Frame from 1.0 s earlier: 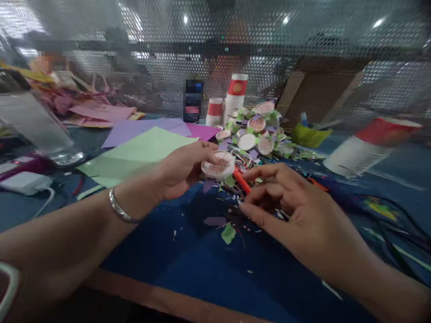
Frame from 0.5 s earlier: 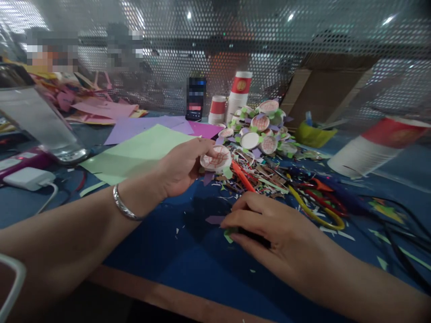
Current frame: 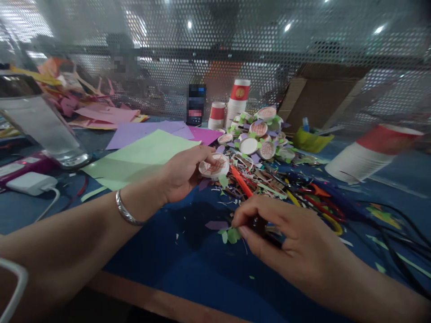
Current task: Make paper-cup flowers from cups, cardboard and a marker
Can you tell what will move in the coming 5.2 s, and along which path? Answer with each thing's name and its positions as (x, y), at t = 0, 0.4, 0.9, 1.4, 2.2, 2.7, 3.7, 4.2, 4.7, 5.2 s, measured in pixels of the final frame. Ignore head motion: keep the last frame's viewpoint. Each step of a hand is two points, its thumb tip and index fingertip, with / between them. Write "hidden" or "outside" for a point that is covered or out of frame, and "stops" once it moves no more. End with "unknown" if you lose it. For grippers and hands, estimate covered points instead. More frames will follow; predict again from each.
paper-cup flower with red pattern: (214, 166) (225, 182) (224, 178) (227, 179) (229, 191) (231, 194) (230, 194) (226, 175) (235, 187) (236, 176)
small green paper leaf: (236, 231) (253, 210) (262, 197) (261, 197) (248, 214) (247, 214) (246, 213) hidden hidden hidden
left hand: (217, 162)/(218, 155) (230, 184)/(231, 164) (231, 179)/(231, 158) (235, 182)/(235, 157) (243, 190)/(242, 166) (242, 196)/(247, 168) (243, 195)/(249, 168) (235, 174)/(234, 159) (245, 183)/(237, 166) (244, 177)/(230, 149)
right hand: (245, 227)/(240, 234) (258, 203)/(256, 208) (265, 191)/(263, 192) (259, 193)/(259, 188) (243, 209)/(248, 186) (244, 212)/(249, 185) (245, 205)/(249, 187) (255, 191)/(259, 177) (251, 203)/(245, 199) (259, 191)/(257, 182)

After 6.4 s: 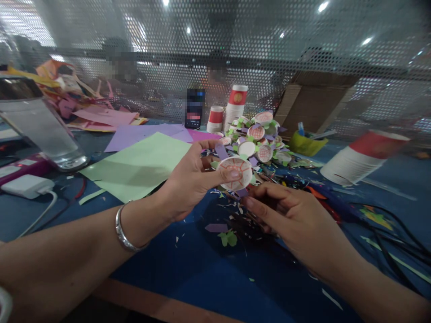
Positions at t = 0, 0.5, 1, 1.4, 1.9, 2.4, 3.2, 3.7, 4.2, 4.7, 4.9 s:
paper-cup flower with red pattern: (234, 173) (237, 178) (236, 178) (244, 194) (239, 181) (232, 171) (228, 171) (239, 185) (242, 186) (244, 183) (242, 179)
left hand: (248, 173)/(224, 145) (251, 177)/(226, 147) (246, 180)/(229, 145) (253, 198)/(243, 159) (249, 182)/(229, 148) (243, 174)/(219, 147) (228, 168)/(214, 154) (244, 179)/(222, 160) (240, 170)/(227, 159) (246, 180)/(227, 156) (243, 181)/(224, 156)
right hand: (242, 199)/(244, 210) (242, 198)/(240, 206) (260, 180)/(257, 186) (261, 180)/(255, 187) (261, 176)/(257, 191) (243, 190)/(250, 205) (246, 187)/(249, 199) (241, 194)/(253, 179) (243, 195)/(252, 175) (245, 196)/(254, 172) (249, 191)/(257, 168)

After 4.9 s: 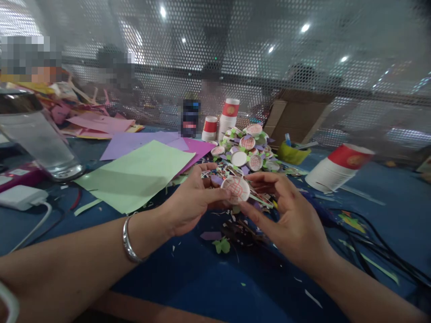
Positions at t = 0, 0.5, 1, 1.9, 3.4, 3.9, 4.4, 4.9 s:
paper-cup flower with red pattern: (235, 189) (230, 181) (235, 186) (235, 191) (236, 186) (240, 182) stops
left hand: (235, 192)/(219, 168) (232, 188)/(216, 163) (238, 192)/(222, 164) (239, 196)/(231, 190) (239, 196)/(232, 183) (208, 237)/(215, 238) (202, 243)/(214, 245) (224, 245)/(230, 246)
right hand: (241, 201)/(248, 180) (243, 196)/(246, 180) (244, 196)/(246, 182) (259, 187)/(250, 188) (255, 187)/(256, 196) (260, 185)/(261, 194) stops

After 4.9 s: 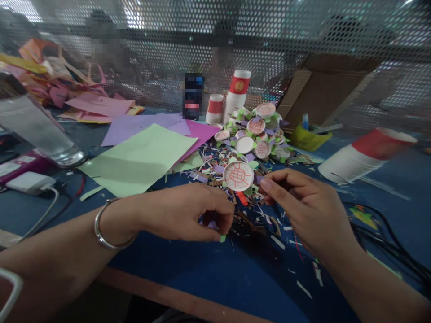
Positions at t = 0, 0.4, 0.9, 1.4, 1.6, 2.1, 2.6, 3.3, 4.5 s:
small green paper leaf: (205, 237) (205, 237) (205, 237) (205, 237) (214, 246) (233, 266) (215, 230) (200, 199) hidden
small green paper leaf: (222, 238) (221, 237) (212, 217) (205, 201) (203, 196) stops
left hand: (217, 238)/(223, 240) (211, 226)/(223, 233) (211, 200)/(206, 205) (236, 233)/(228, 230) (242, 283)/(238, 262) (229, 270)/(228, 259) (206, 200)/(206, 204) (197, 182)/(201, 181) (207, 208)/(218, 218)
right hand: (260, 181)/(260, 190) (259, 181)/(259, 190) (259, 180)/(259, 191) (262, 178)/(262, 187) (265, 176)/(264, 183) (264, 177)/(264, 185) (265, 177)/(264, 186) (268, 176)/(266, 184) (269, 176)/(268, 185)

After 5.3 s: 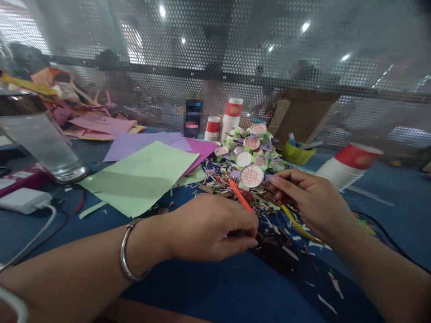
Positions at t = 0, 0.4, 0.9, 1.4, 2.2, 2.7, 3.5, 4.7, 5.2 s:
paper-cup flower with red pattern: (251, 177) (259, 137) (259, 130) stops
paper-cup flower with green and purple petals: (243, 160) (243, 160) (243, 160) (243, 160) (242, 163) (241, 182) (237, 179) (241, 182) (233, 175)
left hand: (255, 247)/(251, 249) (249, 242)/(248, 246) (244, 235)/(243, 238) (243, 229)/(241, 231) (231, 184)/(232, 176) (235, 182)/(236, 173) (230, 172)/(222, 165) (238, 178)/(230, 170) (239, 184)/(224, 169)
right hand: (267, 178)/(268, 186) (270, 140)/(270, 146) (278, 153)/(279, 156) (247, 169)/(246, 165) (250, 165)/(250, 166) (255, 187)/(254, 183) (246, 200)/(243, 191) (241, 201)/(241, 199) (240, 198)/(241, 203)

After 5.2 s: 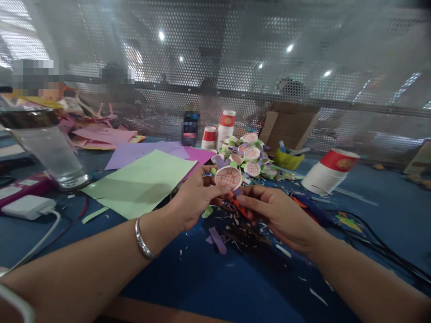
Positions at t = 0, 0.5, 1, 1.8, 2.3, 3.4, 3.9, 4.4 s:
paper-cup flower with green and purple petals: (228, 179) (241, 161) (252, 153) stops
pointed purple paper strip: (218, 240) (218, 240) (218, 240) (218, 240) (218, 240) (226, 246) (238, 239) (267, 253)
dark scissors: (257, 246) (257, 246) (257, 246) (257, 246) (257, 246) (266, 239) (275, 237) (289, 246)
left hand: (234, 186)/(220, 173) (230, 186)/(213, 169) (234, 200)/(226, 175) (213, 193)/(219, 191) (155, 201)/(159, 193) (218, 244)/(218, 238) (233, 241)/(232, 242) (249, 229)/(254, 230)
right hand: (235, 199)/(237, 204) (243, 176)/(248, 180) (254, 139)/(253, 140) (261, 158)/(262, 161) (263, 199)/(266, 206) (275, 239)/(278, 244) (289, 239)/(298, 246) (282, 224)/(294, 236)

